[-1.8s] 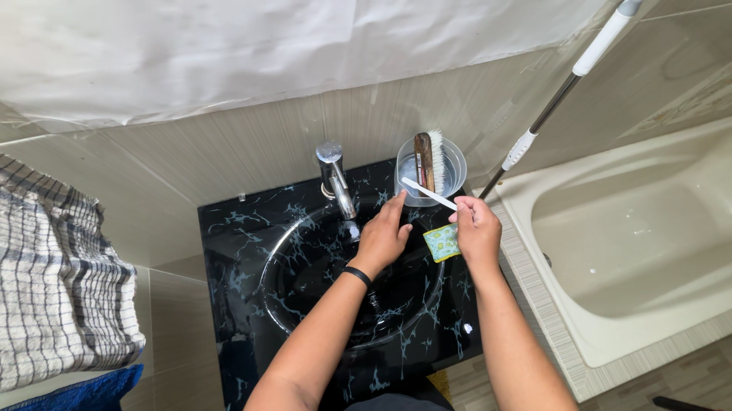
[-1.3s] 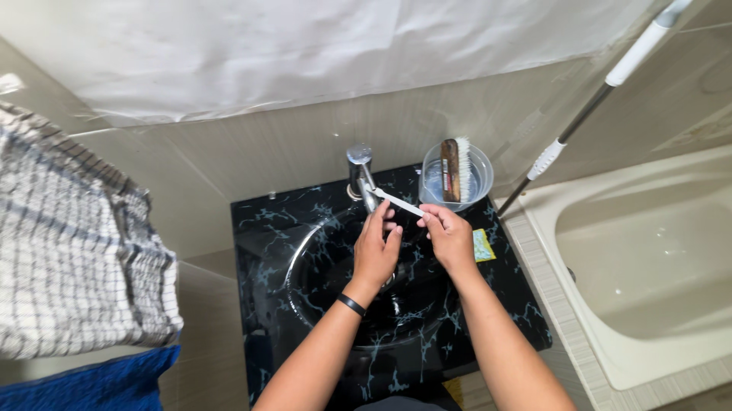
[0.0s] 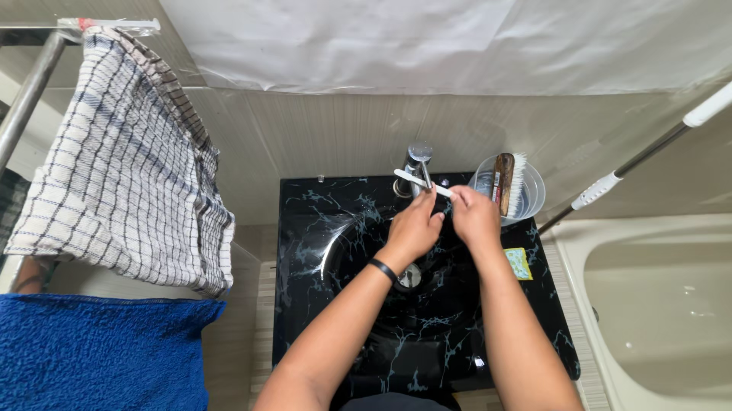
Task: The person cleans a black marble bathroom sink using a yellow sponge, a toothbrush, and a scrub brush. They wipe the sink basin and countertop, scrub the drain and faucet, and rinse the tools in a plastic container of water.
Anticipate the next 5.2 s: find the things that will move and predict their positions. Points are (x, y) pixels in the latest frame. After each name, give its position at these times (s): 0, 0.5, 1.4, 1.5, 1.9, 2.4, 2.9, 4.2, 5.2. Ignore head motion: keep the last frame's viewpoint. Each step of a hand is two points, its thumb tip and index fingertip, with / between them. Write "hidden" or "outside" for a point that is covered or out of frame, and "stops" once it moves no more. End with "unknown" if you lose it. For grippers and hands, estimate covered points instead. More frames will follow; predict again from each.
white toothbrush: (428, 185) (414, 221) (407, 211) (406, 206) (405, 213) (389, 204) (382, 182) (390, 174) (385, 179)
left hand: (441, 216)/(431, 182) (419, 251)/(419, 227) (407, 235)/(412, 214) (405, 227)/(410, 209) (406, 236)/(410, 218) (387, 211)/(387, 196) (373, 188)/(379, 183) (381, 181)/(387, 178) (373, 189)/(379, 183)
right hand: (453, 195)/(452, 190) (428, 243)/(426, 232) (412, 229)/(414, 226) (410, 221)/(412, 220) (410, 231)/(412, 231) (378, 239)/(382, 222) (393, 252)/(395, 237) (415, 265)/(412, 255) (413, 268)/(410, 258)

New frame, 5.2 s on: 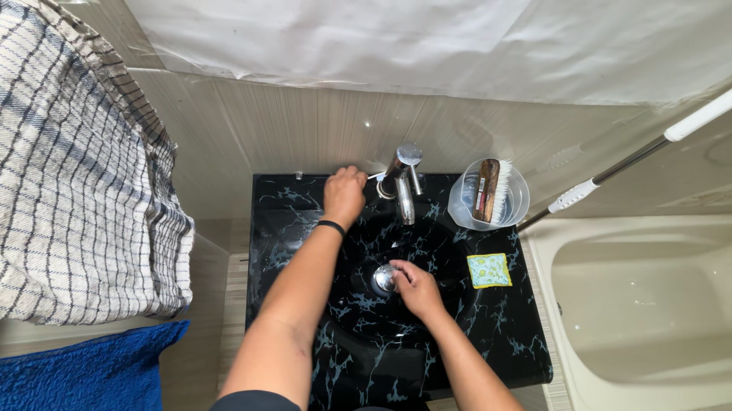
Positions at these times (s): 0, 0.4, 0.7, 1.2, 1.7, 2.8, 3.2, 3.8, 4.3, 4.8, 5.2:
white toothbrush: (369, 177) (367, 178) (370, 180) (364, 186) (374, 218) (414, 232) (403, 230) (386, 228) (372, 226) (366, 237) (398, 213)
left hand: (356, 187)/(363, 181) (354, 187)/(360, 182) (359, 190)/(366, 182) (352, 200)/(357, 197) (375, 230)/(372, 218) (400, 237)/(407, 234) (381, 244)/(387, 239) (357, 254)/(364, 247) (354, 264)/(361, 257) (348, 268)/(351, 257) (350, 274)/(353, 261)
right hand: (394, 273)/(391, 262) (397, 275)/(394, 265) (399, 278)/(396, 268) (404, 283)/(400, 273) (394, 283)/(391, 273) (413, 245)/(408, 241) (417, 222)/(413, 208) (402, 230)/(406, 224) (374, 248)/(380, 227) (375, 255)/(375, 238) (407, 225)/(405, 228)

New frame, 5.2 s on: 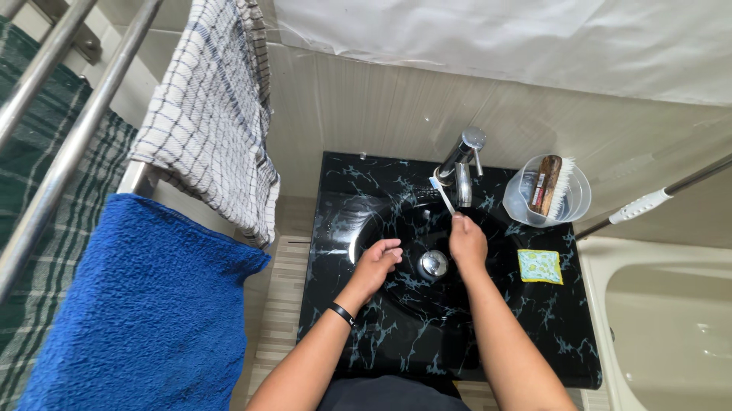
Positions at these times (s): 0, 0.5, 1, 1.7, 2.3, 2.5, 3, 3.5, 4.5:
white toothbrush: (448, 204) (440, 201) (435, 210) (451, 211) (449, 201) (439, 184) (439, 188) (456, 212) (453, 287)
right hand: (456, 216)/(454, 220) (453, 214)/(452, 209) (448, 222)/(441, 223) (460, 223)/(460, 223) (458, 221)/(459, 220) (446, 201)/(448, 204) (443, 205)/(444, 207) (464, 229)/(464, 230) (468, 292)/(468, 292)

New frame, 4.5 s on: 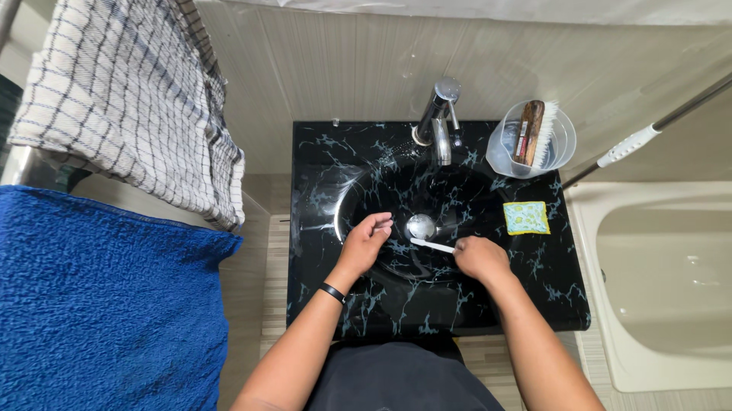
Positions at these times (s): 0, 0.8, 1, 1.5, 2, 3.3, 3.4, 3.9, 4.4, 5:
white toothbrush: (441, 248) (442, 244) (462, 243) (464, 243) (451, 237) (444, 234) (443, 234) (438, 231) (445, 241) (442, 241)
left hand: (389, 229)/(390, 215) (398, 241)/(397, 224) (401, 244)/(399, 227) (413, 257)/(404, 238) (424, 257)/(416, 227) stops
right hand: (456, 250)/(457, 251) (461, 250)/(461, 250) (479, 249)/(476, 250) (479, 252)/(472, 243) (459, 255)/(454, 240) (453, 254)/(449, 239) (452, 257)/(448, 242) (444, 256)/(444, 238) (449, 262)/(449, 252) (446, 262)/(445, 252)

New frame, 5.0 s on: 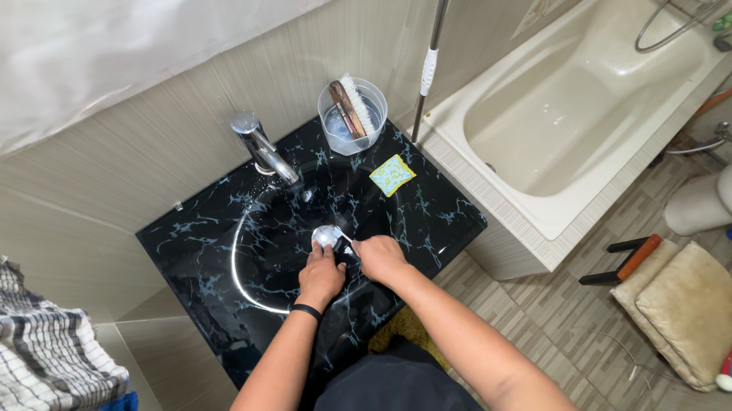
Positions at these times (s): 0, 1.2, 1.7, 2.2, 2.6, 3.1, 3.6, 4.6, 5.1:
white toothbrush: (350, 241) (353, 239) (352, 245) (347, 242) (346, 242) (347, 240) (347, 241) (353, 257) (363, 251)
right hand: (364, 256)/(358, 248) (362, 259)/(362, 253) (363, 262)/(363, 259) (359, 257)/(358, 254) (361, 258)/(356, 252) (365, 248)/(362, 246) (363, 254)/(362, 251) (368, 257)/(365, 258) (377, 256)/(376, 253)

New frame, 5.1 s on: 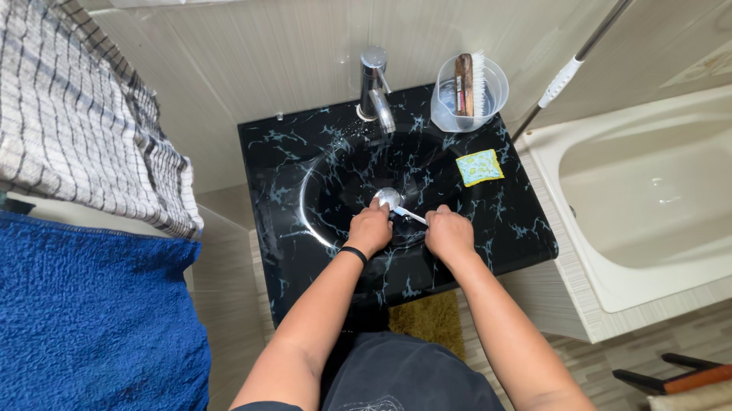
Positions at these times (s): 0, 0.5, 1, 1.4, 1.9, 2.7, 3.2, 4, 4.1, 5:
white toothbrush: (420, 219) (432, 207) (484, 192) (489, 189) (481, 185) (488, 189) (489, 191) stops
wooden scrub brush with white bristles: (469, 85) (469, 85) (469, 85) (469, 85) (469, 85) (469, 95) (477, 96) (541, 97) (545, 119) (403, 242)
left hand: (390, 224)/(385, 206) (392, 228)/(390, 203) (393, 230)/(393, 205) (393, 232)/(392, 207) (442, 186)/(438, 167) (471, 100)/(450, 93) (483, 99)/(465, 87) (518, 116)/(526, 84) (517, 141)/(529, 105) (398, 255)/(393, 238)
right hand: (431, 229)/(431, 226) (445, 226)/(445, 219) (487, 210)/(493, 201) (489, 202)/(496, 195) (486, 193)/(498, 194) (496, 194)/(505, 190) (498, 198)/(506, 192) (509, 195)/(513, 181) (520, 188)/(528, 170) (404, 259)/(387, 222)

